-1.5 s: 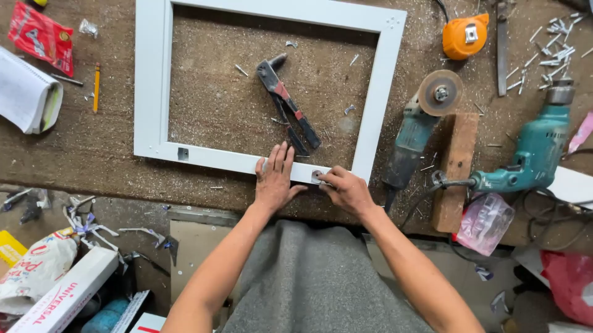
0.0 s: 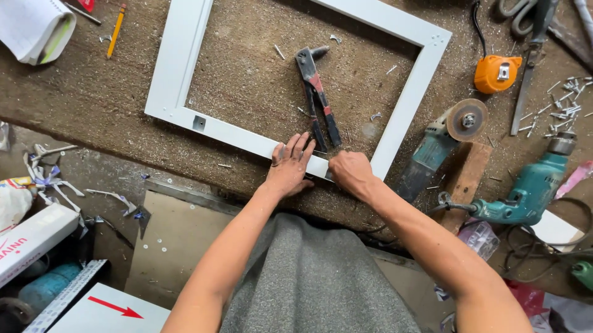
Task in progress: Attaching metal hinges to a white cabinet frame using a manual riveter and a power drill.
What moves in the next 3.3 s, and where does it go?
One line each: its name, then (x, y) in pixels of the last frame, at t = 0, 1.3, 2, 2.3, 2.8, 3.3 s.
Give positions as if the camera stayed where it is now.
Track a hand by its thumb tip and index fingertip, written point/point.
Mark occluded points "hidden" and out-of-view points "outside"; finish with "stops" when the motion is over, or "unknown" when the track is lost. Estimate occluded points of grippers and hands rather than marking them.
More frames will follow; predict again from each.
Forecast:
right hand: (338, 172)/(340, 175) (331, 178)/(336, 171) (334, 164)/(336, 167) (332, 170)/(328, 174) (331, 167)/(330, 170) (373, 152)/(367, 154)

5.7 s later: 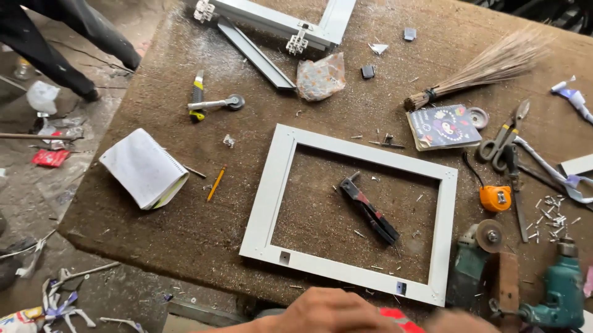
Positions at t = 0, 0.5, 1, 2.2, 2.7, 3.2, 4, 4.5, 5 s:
metal cabinet hinge: hidden hidden hidden (381, 239) (399, 286) (401, 288) stops
metal cabinet hinge: hidden hidden hidden hidden (244, 208) (241, 229) (300, 277) (314, 257) (323, 244)
red and clear plastic packet: (398, 320) outside outside (274, 268) (235, 198) (228, 219) (297, 250) (290, 274) (246, 151)

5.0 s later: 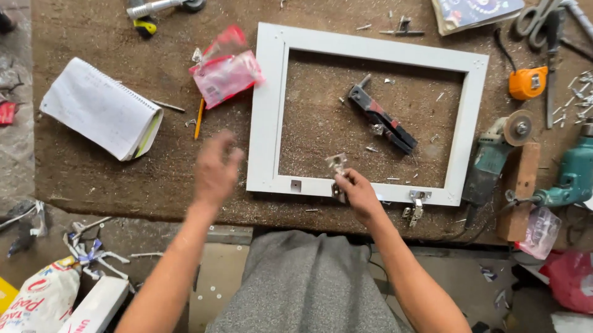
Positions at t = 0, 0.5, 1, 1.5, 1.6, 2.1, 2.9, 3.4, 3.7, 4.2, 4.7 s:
metal cabinet hinge: (338, 174) (299, 217) (297, 204) (298, 196) (302, 210) (304, 198) (299, 200) (295, 197) stops
left hand: (241, 152)/(229, 135) (295, 209)/(297, 213) (298, 215)/(293, 204) (297, 209)/(292, 202) (293, 216)/(291, 202) (299, 204)/(295, 199) (289, 200)/(293, 202) (287, 206)/(282, 192) (313, 199)/(311, 186) (417, 205)/(430, 197) (431, 199)/(432, 194)
right hand: (336, 178)/(335, 179) (306, 215)/(305, 203) (298, 200)/(299, 191) (294, 192)/(293, 174) (293, 204)/(292, 181) (301, 209)/(308, 209) (302, 185)/(300, 178) (297, 181)/(299, 177) (389, 188)/(393, 177) (487, 217)/(492, 209) (424, 209)/(422, 209)

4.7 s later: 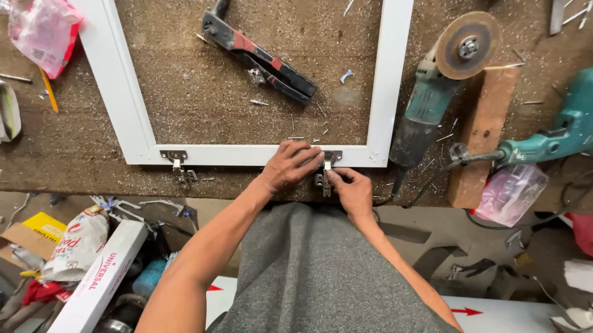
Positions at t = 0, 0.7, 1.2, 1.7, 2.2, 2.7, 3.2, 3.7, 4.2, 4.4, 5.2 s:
left hand: (319, 165)/(321, 158) (318, 162)/(325, 159) (319, 161)/(325, 156) (316, 156)/(318, 150) (322, 156)/(309, 143) (324, 155)/(316, 146) (322, 155)/(314, 143) (321, 160)/(318, 139) (319, 157)/(318, 141) (320, 158)/(316, 142) (318, 161)/(328, 156)
right hand: (328, 172)/(332, 171) (331, 172)/(334, 170) (337, 152)/(337, 146) (333, 150)/(331, 148) (332, 154)/(334, 147) (334, 156)/(338, 150) (337, 157)/(338, 147) (337, 156)/(336, 143) (341, 155)/(341, 146) (340, 158)/(343, 147) (344, 150)/(346, 138)

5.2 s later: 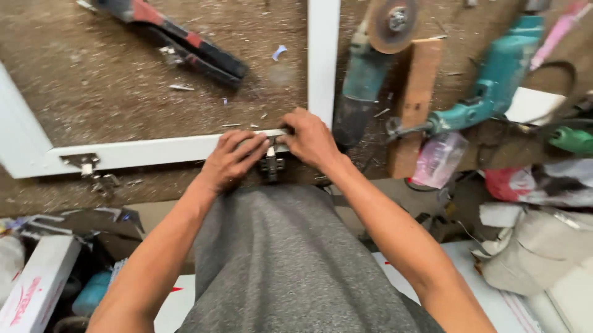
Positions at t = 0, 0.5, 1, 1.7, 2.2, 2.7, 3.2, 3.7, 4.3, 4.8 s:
teal power drill: (500, 74) (500, 74) (464, 130) (308, 232) (298, 219) (291, 209) (281, 202) (287, 198) (295, 200) (349, 201)
metal cabinet hinge: (271, 154) (265, 162) (266, 162) (261, 159) (258, 157) (259, 156) (258, 150) (263, 151) (267, 153) (273, 154)
right hand: (284, 138)/(285, 124) (482, 107)/(470, 100) (486, 114)/(479, 104) (331, 299)/(371, 251) (322, 286)/(358, 232) (326, 283)/(347, 215) (322, 280)/(326, 197) (323, 271)/(325, 191) (324, 273)/(321, 189) (374, 264)/(386, 204)

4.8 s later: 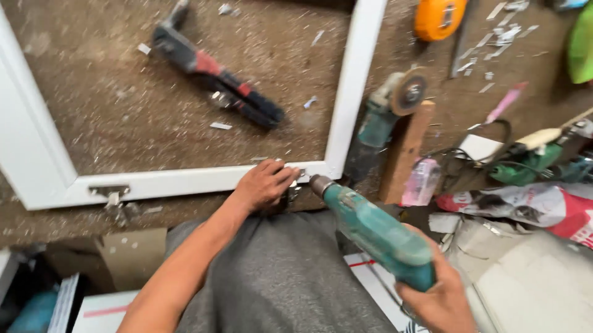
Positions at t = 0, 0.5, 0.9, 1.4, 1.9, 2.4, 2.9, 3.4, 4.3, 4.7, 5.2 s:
black and red hand riveter: (215, 79) (215, 79) (205, 73) (265, 156) (296, 187) (286, 192) (308, 192) (325, 219) (321, 234) (330, 237) (316, 214)
teal power drill: (375, 231) (478, 120) (475, 111) stops
silver blind rivet: hidden hidden hidden hidden hidden hidden (495, 66) (373, 191) (343, 190) (331, 194) (306, 174)
left hand: (279, 186)/(298, 169) (288, 181)/(297, 154) (256, 84)/(188, 67) (284, 201)/(273, 121) (317, 239)/(303, 169) (308, 247)/(300, 188) (329, 248)/(315, 175) (336, 283)/(332, 215) (314, 308)/(325, 248) (287, 219)/(298, 209) (275, 178)/(289, 174)
right hand: (401, 285)/(407, 235) (476, 155)/(469, 131) (469, 139)/(496, 131) (481, 30)/(485, 30) (306, 221)/(295, 188) (367, 168)/(363, 157) (486, 70)/(488, 70) (378, 191)/(378, 186) (311, 246)/(316, 213) (333, 256)/(318, 232) (317, 221)/(309, 212)

